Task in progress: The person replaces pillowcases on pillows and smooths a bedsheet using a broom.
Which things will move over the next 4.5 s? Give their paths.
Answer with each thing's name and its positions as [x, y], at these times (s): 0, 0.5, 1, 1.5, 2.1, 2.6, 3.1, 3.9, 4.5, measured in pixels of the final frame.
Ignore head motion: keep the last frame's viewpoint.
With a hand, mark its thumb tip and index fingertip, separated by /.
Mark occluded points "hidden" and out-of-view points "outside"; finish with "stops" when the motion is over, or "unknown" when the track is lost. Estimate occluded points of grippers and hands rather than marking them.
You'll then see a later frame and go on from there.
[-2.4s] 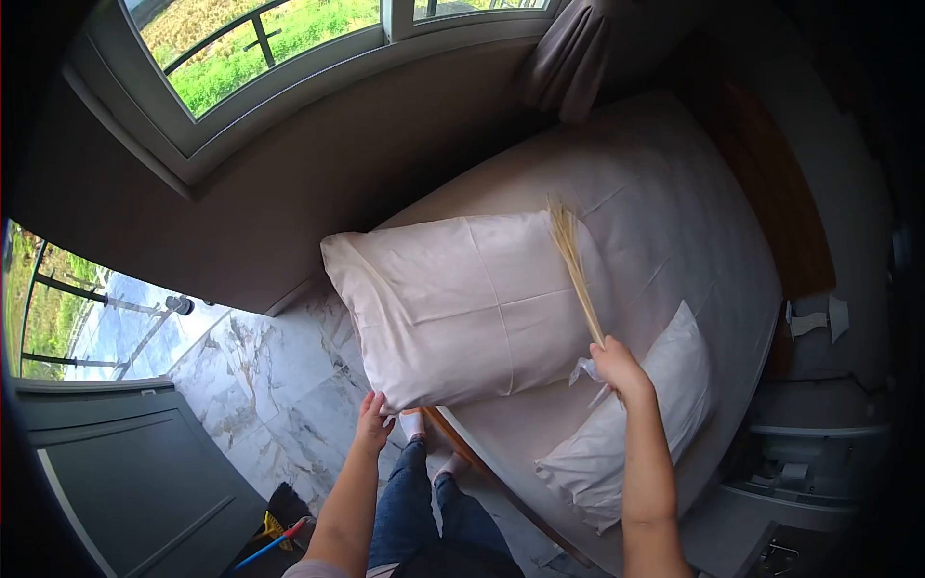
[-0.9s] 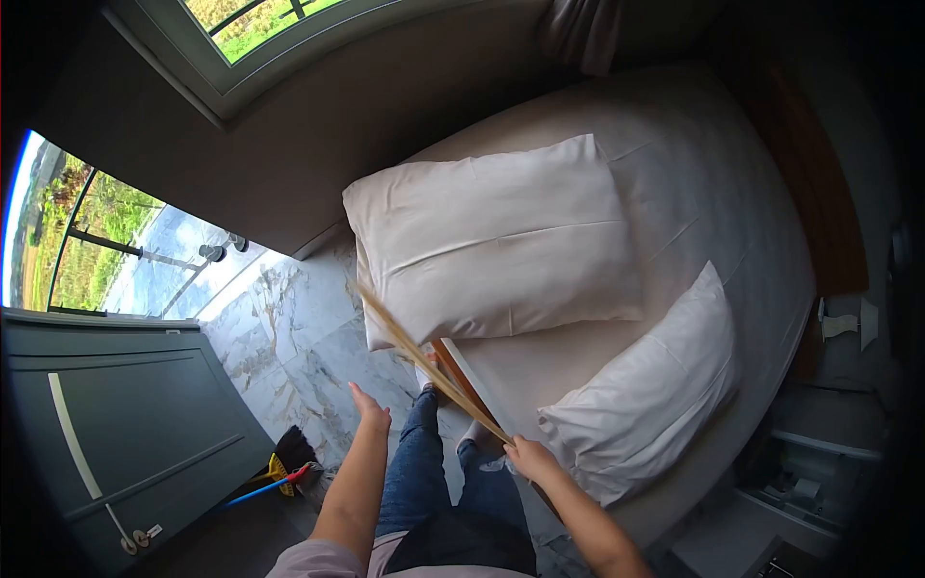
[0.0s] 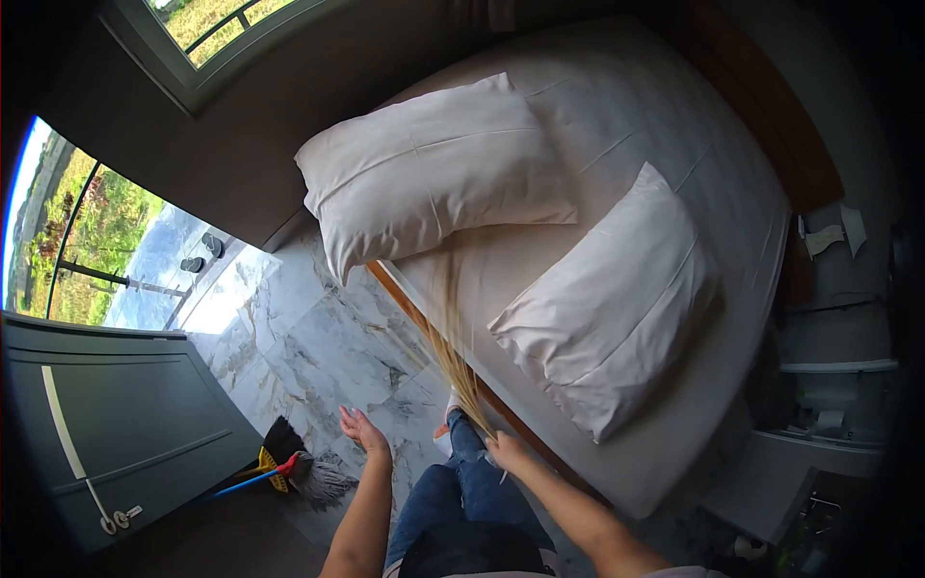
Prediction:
pale pink pillow: [614, 306] [614, 306] [614, 306] [614, 306] [587, 303] stops
straw hand broom: [460, 368] [453, 436] [556, 427] [704, 372] [785, 350] [706, 313] [652, 351] [550, 421] [698, 293]
left hand: [353, 407]/[338, 405] [374, 452]/[362, 449] [457, 453]/[446, 452] [586, 403]/[566, 405] [516, 392]/[495, 385] [484, 456]/[475, 454] [490, 458]/[486, 455] [431, 469]/[443, 466] [437, 330]/[430, 331]
right hand: [485, 437]/[496, 440] [508, 476]/[517, 470] [615, 484]/[619, 483] [675, 470]/[670, 475] [726, 411]/[716, 413] [701, 390]/[695, 398] [664, 446]/[659, 450] [621, 479]/[621, 478] [669, 388]/[663, 402]

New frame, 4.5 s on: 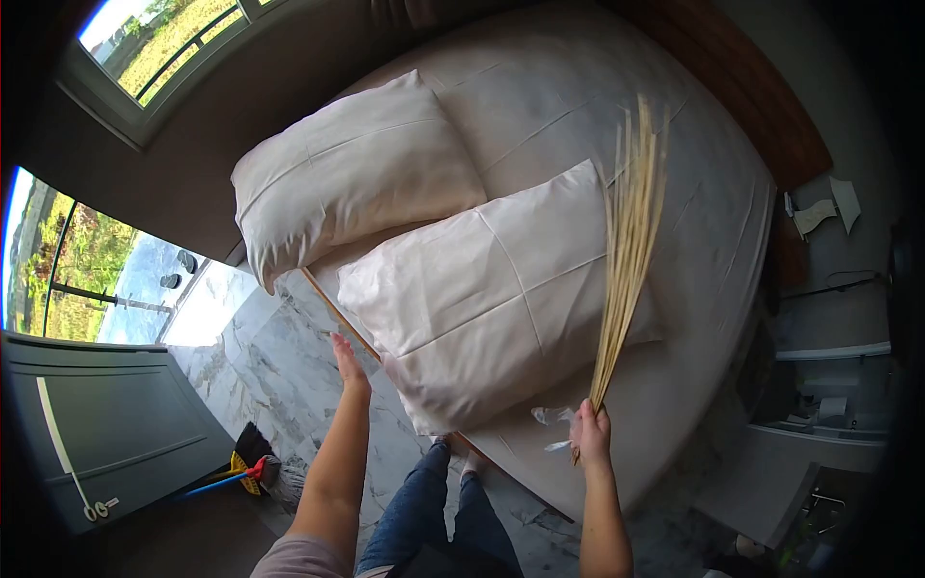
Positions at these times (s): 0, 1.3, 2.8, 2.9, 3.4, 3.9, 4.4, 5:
pale pink pillow: [491, 301] [491, 301] [490, 318] [484, 321] [479, 317] [490, 327] stops
straw hand broom: [624, 282] [645, 367] [636, 271] [559, 299] [426, 354] [378, 471] [455, 494] [655, 371]
left hand: [333, 335]/[339, 336] [386, 439]/[363, 400] [368, 408]/[373, 399] [376, 406]/[378, 398] [384, 428]/[382, 429] [378, 452]/[377, 447] [368, 485]/[376, 486] [370, 413]/[349, 408]
right hand: [587, 400]/[580, 416] [617, 453]/[611, 461] [674, 332]/[682, 342] [614, 363]/[627, 368] [500, 453]/[517, 457] [466, 513]/[478, 514] [536, 521]/[548, 517] [591, 480]/[583, 485]

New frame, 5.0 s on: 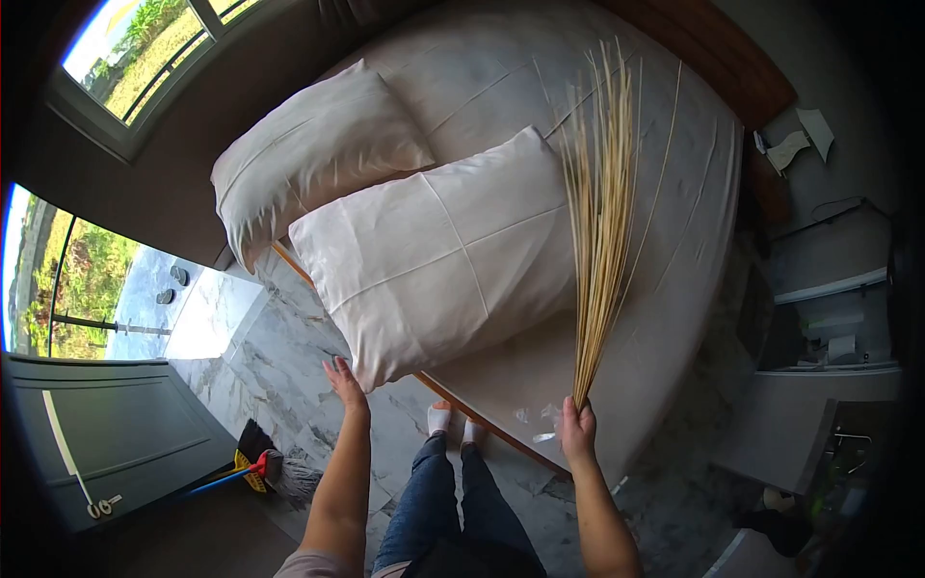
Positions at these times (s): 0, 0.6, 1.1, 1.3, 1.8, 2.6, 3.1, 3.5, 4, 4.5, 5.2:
pale pink pillow: [441, 260] [462, 253] [415, 482] outside outside outside [800, 370] [812, 241] [794, 173] [746, 95] [714, 93]
straw hand broom: [600, 260] [425, 362] [615, 324] [490, 421] [508, 406] [637, 335] stops
left hand: [338, 358]/[322, 362] [363, 320]/[382, 321] outside/[323, 538] outside outside unknown
right hand: [563, 399]/[558, 408] [506, 432]/[514, 431] [616, 413]/[613, 422] [579, 463]/[584, 455] [582, 498]/[584, 493] [752, 447]/[739, 417] [803, 363]/[781, 364] [821, 294]/[809, 293] [819, 212]/[810, 215] [782, 138]/[775, 140] [745, 107]/[745, 102]

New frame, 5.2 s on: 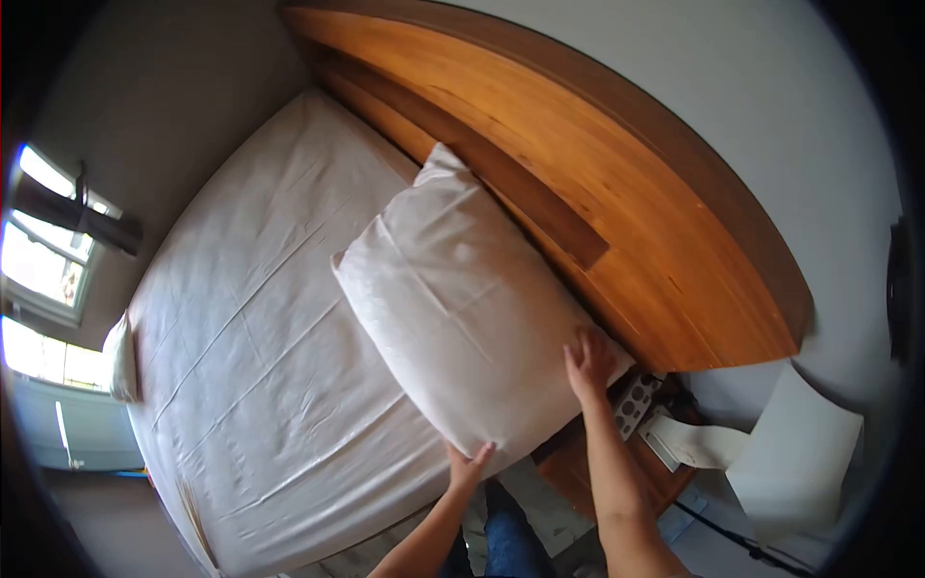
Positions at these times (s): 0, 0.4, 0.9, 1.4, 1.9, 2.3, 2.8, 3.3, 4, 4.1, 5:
pale pink pillow: [120, 361] [120, 361] [120, 361] [120, 361] [120, 361] [120, 361] [120, 361] [120, 361] [120, 363] [119, 363] [92, 470]
left hand: [494, 444]/[457, 427] [503, 464]/[462, 436] outside/[378, 568] outside outside outside [144, 559]/[140, 550] [119, 501]/[119, 491] [106, 388]/[119, 391] [105, 384]/[116, 385] [74, 476]/[75, 468]
right hand: [570, 348]/[585, 329] [543, 355]/[560, 326] [361, 538]/[370, 513] outside/[223, 575] outside [164, 574]/[155, 559] [141, 535]/[136, 522] [122, 478]/[123, 469] [124, 378]/[135, 381] [117, 381]/[130, 381] [94, 488]/[99, 479]

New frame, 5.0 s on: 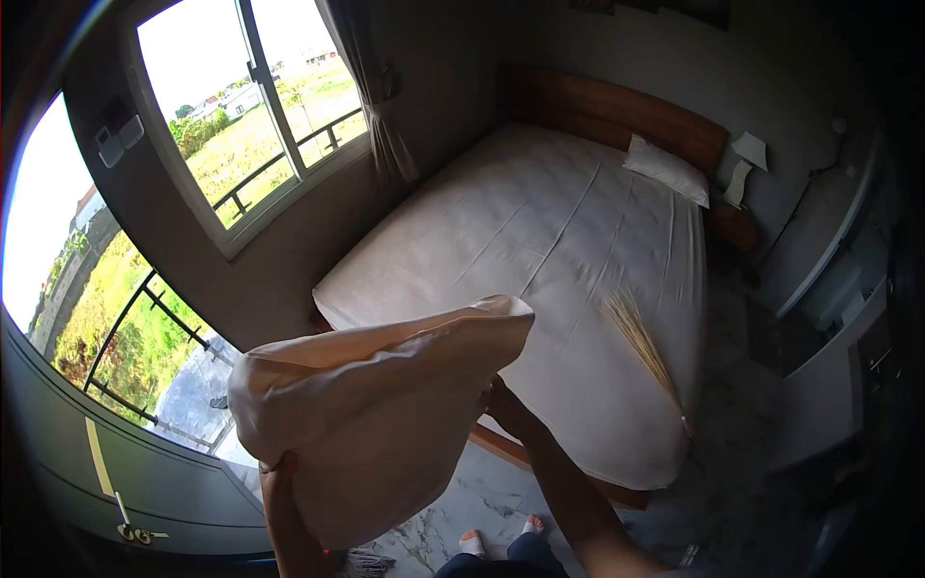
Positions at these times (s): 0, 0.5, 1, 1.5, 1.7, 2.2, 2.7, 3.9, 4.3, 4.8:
pale pink pillow: [376, 419] [699, 400] [783, 357] [770, 276] [750, 254] [711, 203] [683, 172] [664, 190] [632, 162] [585, 144]
left hand: [287, 452]/[284, 432] [719, 478]/[680, 443] [809, 340]/[799, 330] [772, 256]/[755, 251] [775, 278]/[750, 272] [740, 220]/[734, 216] [717, 179]/[709, 180] [701, 187]/[694, 195] [676, 161]/[670, 167] [641, 153]/[633, 163]
right hand: [472, 398]/[480, 369] [799, 414]/[793, 395] [847, 337]/[843, 328] [828, 248]/[824, 244] [805, 217]/[801, 212] [763, 163]/[759, 160] [725, 125]/[721, 123] [703, 156]/[698, 155] [684, 118]/[682, 116] [654, 118]/[650, 116]

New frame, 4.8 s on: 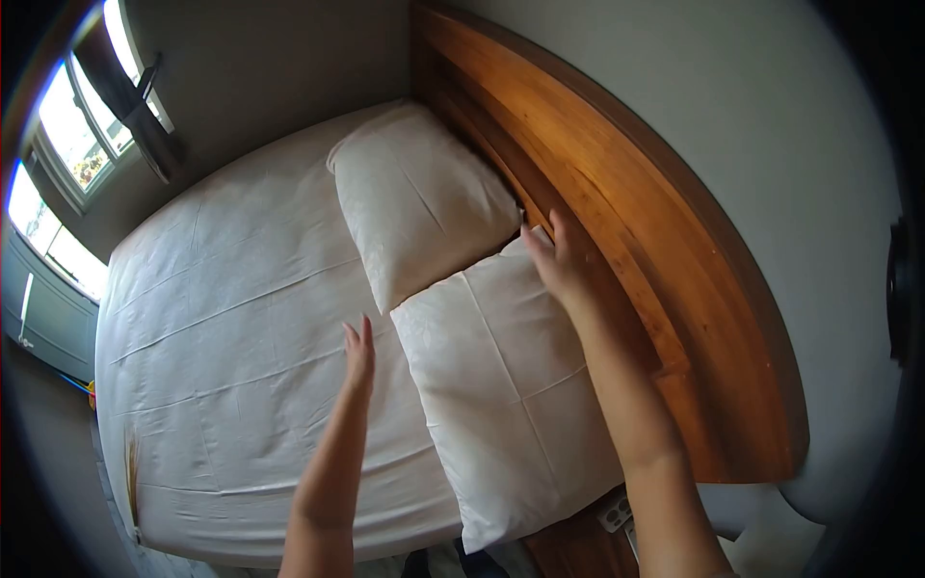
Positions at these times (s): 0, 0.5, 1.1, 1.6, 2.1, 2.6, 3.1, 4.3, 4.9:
straw hand broom: [133, 484] [133, 484] [133, 484] [133, 484] [133, 484] [144, 482] [166, 467] [160, 514] [145, 564]
left hand: [365, 319]/[346, 324] [515, 549]/[480, 517] outside/[348, 569] outside/[219, 564] [204, 564]/[187, 546] [180, 564]/[175, 551] [189, 569]/[182, 552] outside/[195, 559] [148, 565]/[139, 558]
right hand: [524, 232]/[558, 213] [570, 465]/[600, 446] [401, 567]/[408, 547] [269, 564]/[265, 544] [226, 574]/[221, 553] [127, 525]/[128, 516] [177, 540]/[173, 528] [184, 540]/[175, 527] [159, 575]/[151, 566]

